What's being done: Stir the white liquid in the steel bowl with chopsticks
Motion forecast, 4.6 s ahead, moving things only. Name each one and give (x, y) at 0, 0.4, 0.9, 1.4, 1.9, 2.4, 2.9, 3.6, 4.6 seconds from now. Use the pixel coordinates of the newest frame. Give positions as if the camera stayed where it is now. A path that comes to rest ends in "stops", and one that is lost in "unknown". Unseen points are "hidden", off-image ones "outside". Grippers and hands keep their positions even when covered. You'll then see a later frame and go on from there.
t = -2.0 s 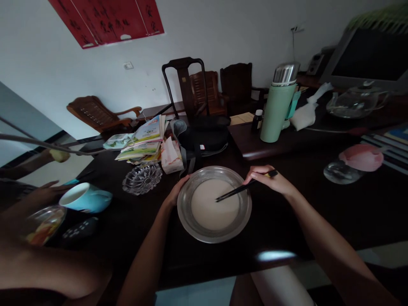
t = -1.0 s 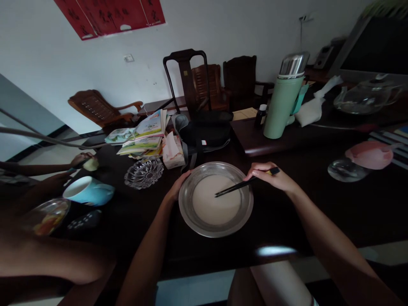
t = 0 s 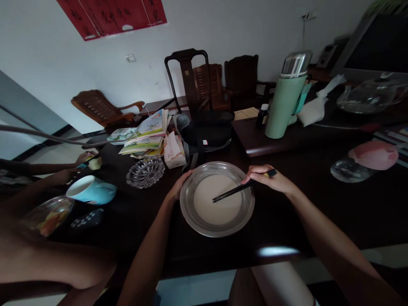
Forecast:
pair of black chopsticks: (244, 186) (242, 186) (248, 183) (250, 182) (242, 186) (246, 180) (253, 183) (247, 180) (252, 187)

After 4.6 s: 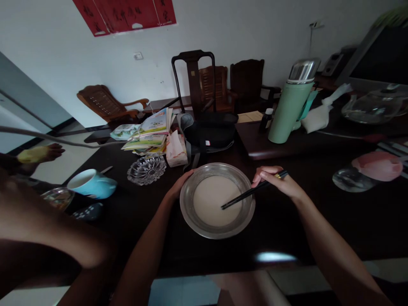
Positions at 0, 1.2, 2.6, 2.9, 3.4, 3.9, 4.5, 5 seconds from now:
pair of black chopsticks: (254, 190) (254, 184) (245, 187) (249, 191) (246, 187) (253, 185) (246, 189) (251, 185)

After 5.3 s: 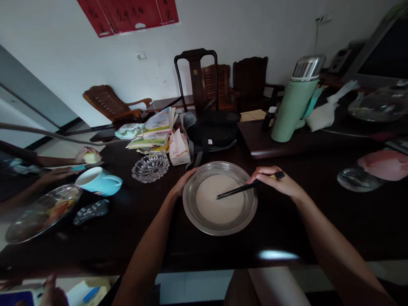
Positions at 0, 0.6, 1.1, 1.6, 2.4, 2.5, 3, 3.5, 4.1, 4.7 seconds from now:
pair of black chopsticks: (249, 186) (248, 191) (250, 182) (257, 188) (254, 188) (247, 188) (250, 182) (256, 186) (247, 183) (247, 188)

